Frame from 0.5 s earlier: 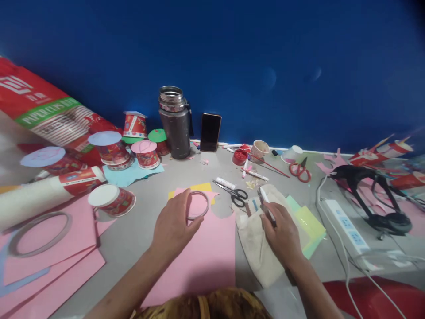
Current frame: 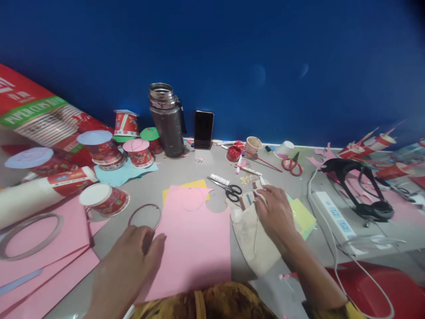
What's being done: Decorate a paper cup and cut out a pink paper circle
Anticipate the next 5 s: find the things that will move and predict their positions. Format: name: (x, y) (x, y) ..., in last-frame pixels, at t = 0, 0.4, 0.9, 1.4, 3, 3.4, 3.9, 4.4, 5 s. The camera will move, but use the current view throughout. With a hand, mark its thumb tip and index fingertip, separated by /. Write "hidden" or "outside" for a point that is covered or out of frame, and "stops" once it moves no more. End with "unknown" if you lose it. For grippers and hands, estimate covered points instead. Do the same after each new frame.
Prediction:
pink paper sheet with traced circle: (193, 239) (193, 239) (193, 239) (193, 238) (191, 212) (191, 215) (194, 215) stops
left hand: (162, 237)/(153, 245) (163, 239)/(154, 247) (156, 244)/(152, 245) (173, 237)/(171, 235) (175, 181)/(172, 188) (176, 183)/(173, 188) (185, 185)/(181, 189) (186, 185)/(184, 190) (185, 186)/(185, 189)
right hand: (257, 199)/(255, 195) (232, 196)/(234, 195) unknown

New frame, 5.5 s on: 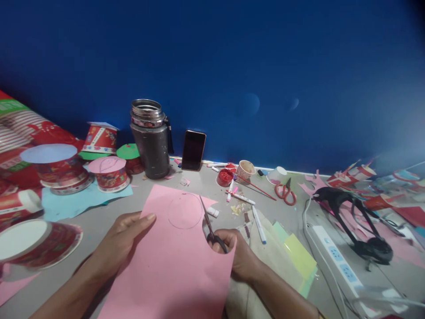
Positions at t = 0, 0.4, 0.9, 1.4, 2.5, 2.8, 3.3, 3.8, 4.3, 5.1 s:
black-handled scissors: (209, 226) (211, 227) (214, 222) (216, 219) (225, 206) (229, 199) (223, 214) (237, 210) (240, 202) (226, 224)
pink paper sheet with traced circle: (173, 260) (174, 258) (175, 257) (175, 257) (171, 260) (167, 267) (158, 302) outside (167, 255) (160, 246)
left hand: (164, 222)/(163, 224) (163, 221)/(164, 223) (164, 220)/(164, 223) (163, 221)/(162, 222) (161, 222)/(162, 221) (160, 226)/(156, 222) (170, 223)/(168, 228) (224, 219)/(203, 227) (168, 206)/(172, 196) (200, 257)/(209, 260)
right hand: (204, 250)/(215, 258) (208, 251)/(216, 256) (210, 242)/(227, 243) (213, 239)/(228, 239) (222, 221)/(235, 226) (226, 209)/(216, 210) (214, 233)/(213, 222) (226, 231)/(229, 224) (225, 215)/(232, 213) (210, 237)/(217, 238)

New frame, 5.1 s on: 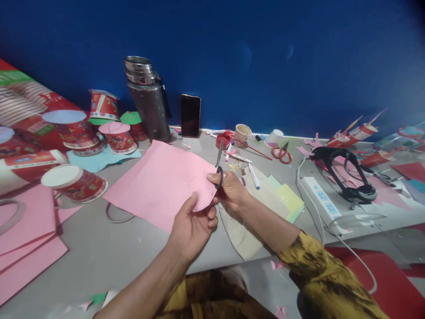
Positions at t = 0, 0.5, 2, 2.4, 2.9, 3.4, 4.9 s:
black-handled scissors: (219, 167) (217, 228) (211, 223) (211, 222) (214, 228) (213, 231) (224, 231)
pink paper sheet with traced circle: (165, 182) (162, 189) stops
left hand: (199, 191)/(207, 194) (197, 195)/(205, 193) (199, 197)/(210, 192) (200, 197)/(211, 192) (200, 200)/(208, 196) (197, 202)/(206, 196) (201, 204)/(207, 206)
right hand: (205, 174)/(212, 179) (213, 238)/(205, 255) (202, 230)/(202, 250) (201, 229)/(203, 249) (205, 235)/(208, 251) (204, 238)/(208, 253) (218, 238)/(223, 258)

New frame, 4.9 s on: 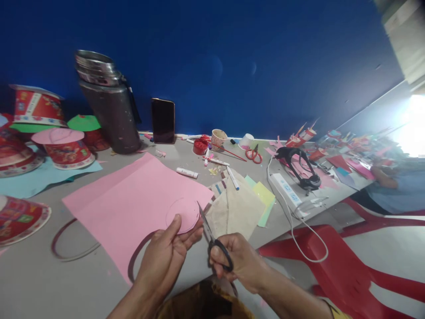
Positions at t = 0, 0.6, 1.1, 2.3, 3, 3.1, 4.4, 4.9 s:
black-handled scissors: (212, 238) (215, 237) (218, 235) (218, 256) (219, 261) (219, 262) (219, 266) (219, 267)
pink paper sheet with traced circle: (135, 206) (138, 204) (141, 204) (141, 218) (142, 218) (142, 219) (150, 223) (152, 224)
left hand: (185, 215)/(192, 216) (187, 217)/(194, 216) (188, 217)/(195, 220) (175, 230)/(179, 218) (174, 235)/(176, 224) (174, 235)/(176, 225) (178, 244)/(181, 243) (179, 247)/(179, 248)
right hand: (208, 248)/(213, 267) (213, 246)/(215, 265) (217, 242)/(221, 260) (213, 274)/(228, 286) (213, 283)/(231, 290) (214, 285)/(232, 290) (215, 291)/(231, 296) (215, 292)/(234, 296)

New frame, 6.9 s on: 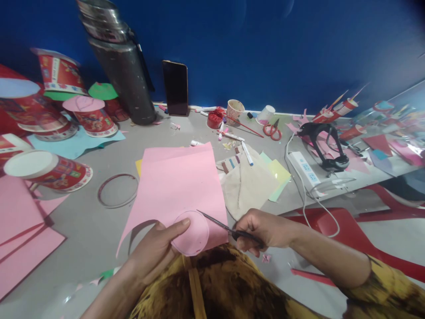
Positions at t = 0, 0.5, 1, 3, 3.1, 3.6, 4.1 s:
black-handled scissors: (230, 230) (230, 232) (230, 232) (206, 212) (206, 212) (205, 210) (187, 208)
pink paper sheet with traced circle: (179, 192) (183, 195) (184, 197) hidden (168, 184) (167, 183) (153, 175)
left hand: (198, 222)/(189, 233) (196, 229)/(184, 239) (196, 231)/(186, 237) unknown
right hand: (232, 253)/(243, 253) (232, 253)/(243, 253) (233, 250)/(242, 253) (212, 226)/(222, 224) (212, 225)/(222, 223) (210, 225)/(221, 221) (189, 229)/(204, 224)

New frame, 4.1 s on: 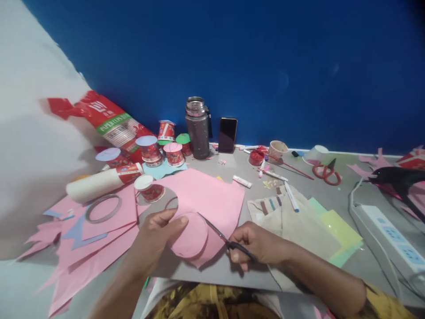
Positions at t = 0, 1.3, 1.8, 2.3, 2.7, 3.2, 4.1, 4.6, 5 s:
black-handled scissors: (226, 241) (219, 226) (220, 227) (221, 227) (221, 225) stops
pink paper sheet with traced circle: (206, 204) hidden hidden hidden (208, 188) stops
right hand: (227, 263)/(239, 264) (218, 237)/(224, 246) (222, 237)/(224, 249) (224, 235)/(225, 247) (224, 234)/(226, 246) (221, 236)/(227, 246) (220, 239)/(228, 247) (223, 237)/(229, 246) (221, 229)/(228, 240)

